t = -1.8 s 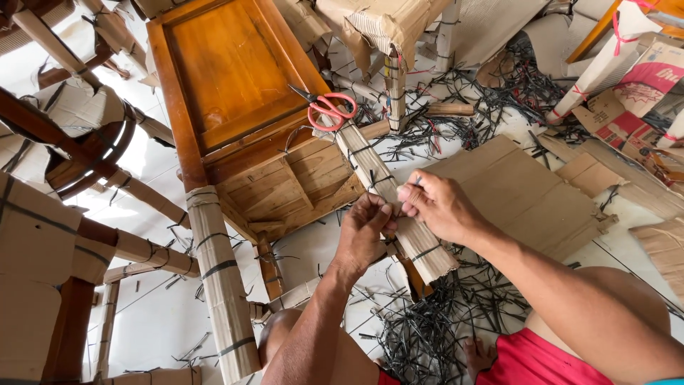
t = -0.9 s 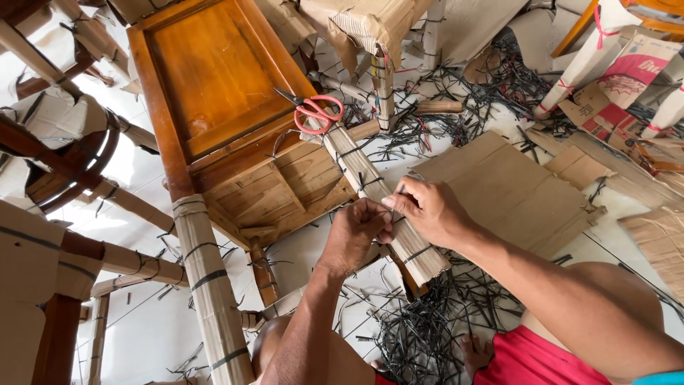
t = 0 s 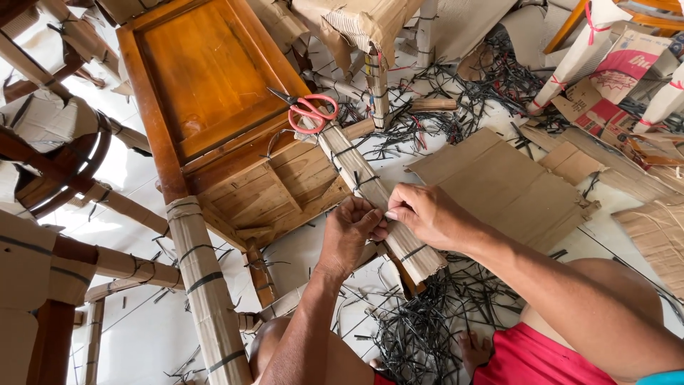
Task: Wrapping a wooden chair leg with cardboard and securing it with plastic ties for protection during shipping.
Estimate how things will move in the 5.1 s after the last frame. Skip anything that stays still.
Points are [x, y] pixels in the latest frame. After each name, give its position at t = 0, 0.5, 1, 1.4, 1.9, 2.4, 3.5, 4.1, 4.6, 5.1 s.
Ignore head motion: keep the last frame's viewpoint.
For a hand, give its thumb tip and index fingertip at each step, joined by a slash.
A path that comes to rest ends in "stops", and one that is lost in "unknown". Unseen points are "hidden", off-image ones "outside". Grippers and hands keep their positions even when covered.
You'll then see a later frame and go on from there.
black plastic tie: [386, 220] [379, 220] [384, 219] [388, 217] [390, 215] [389, 214] [384, 204] stops
left hand: [379, 212]/[376, 211] [374, 211]/[366, 200] [376, 224]/[365, 197] [381, 218]/[379, 223] [386, 225]/[382, 222] [381, 220]/[379, 221] [342, 193]/[338, 181] [349, 216]/[335, 191] [273, 265]/[275, 248] [256, 294]/[220, 284]
right hand: [392, 214]/[399, 216] [389, 216]/[383, 216] [394, 213]/[391, 212] [390, 211]/[390, 219] [389, 209]/[388, 216] [387, 207]/[389, 215] [382, 220]/[376, 202] [377, 213]/[375, 194] [380, 192]/[386, 191] [387, 217]/[408, 189]

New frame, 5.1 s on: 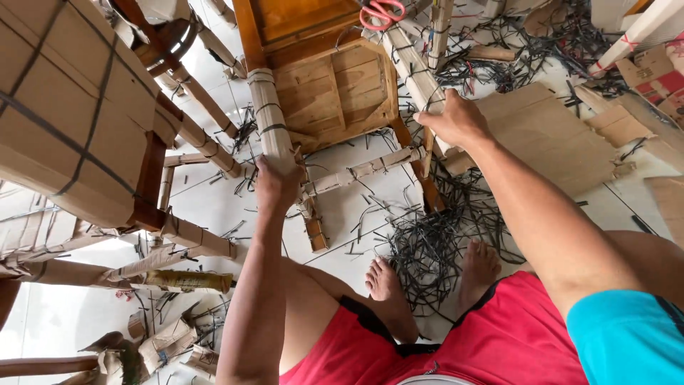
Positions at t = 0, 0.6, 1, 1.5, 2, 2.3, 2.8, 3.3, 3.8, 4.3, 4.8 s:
wooden chair with cardboard-wrapped legs: [318, 51] [315, 44] [311, 52] [311, 54] [309, 51] [308, 49] [311, 48] [310, 47] [310, 54] [311, 45] [315, 38]
red-handled scissors: [379, 13] [379, 13] [379, 13] [379, 13] [370, 19] [391, 19] [401, 131] [423, 256] [420, 266] stops
left hand: [300, 171]/[272, 160] [295, 153]/[268, 157] [277, 114]/[242, 122] [277, 115]/[235, 103] [272, 112]/[238, 102] [272, 110]/[234, 100] [272, 125]/[245, 110] [276, 121]/[249, 115] [277, 122]/[246, 112] [274, 118]/[247, 127] [297, 159]/[261, 149]
right hand: [424, 117]/[447, 100] [421, 113]/[448, 102] [407, 90]/[423, 56] [376, 14]/outside [381, 21]/[392, 14] [406, 28]/[413, 16] [418, 125]/[412, 132] [433, 253]/[439, 250] [422, 206]/[422, 214] [456, 95]/[413, 114] [468, 108]/[419, 116]

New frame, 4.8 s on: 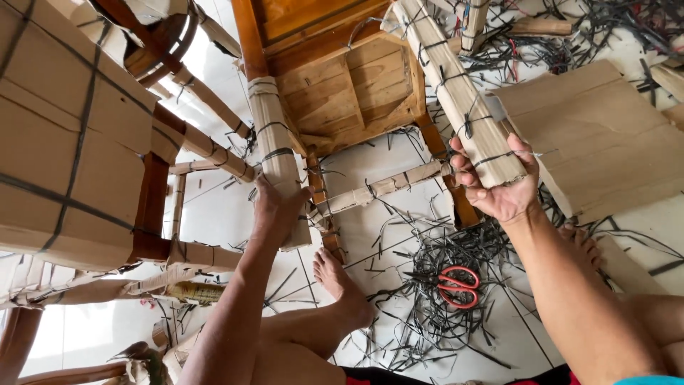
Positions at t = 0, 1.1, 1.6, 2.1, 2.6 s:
wooden chair with cardboard-wrapped legs: [329, 48] [349, 54] [350, 68] [351, 80] [393, 77]
left hand: [313, 190]/[275, 177] [310, 203]/[288, 190] [318, 251]/[280, 228] [321, 284]/[278, 253] [340, 259]/[300, 238]
right hand: [518, 133]/[454, 140] [486, 150]/[481, 157] [526, 236]/[524, 232] [461, 95]/[472, 97] [504, 101]/[514, 98]

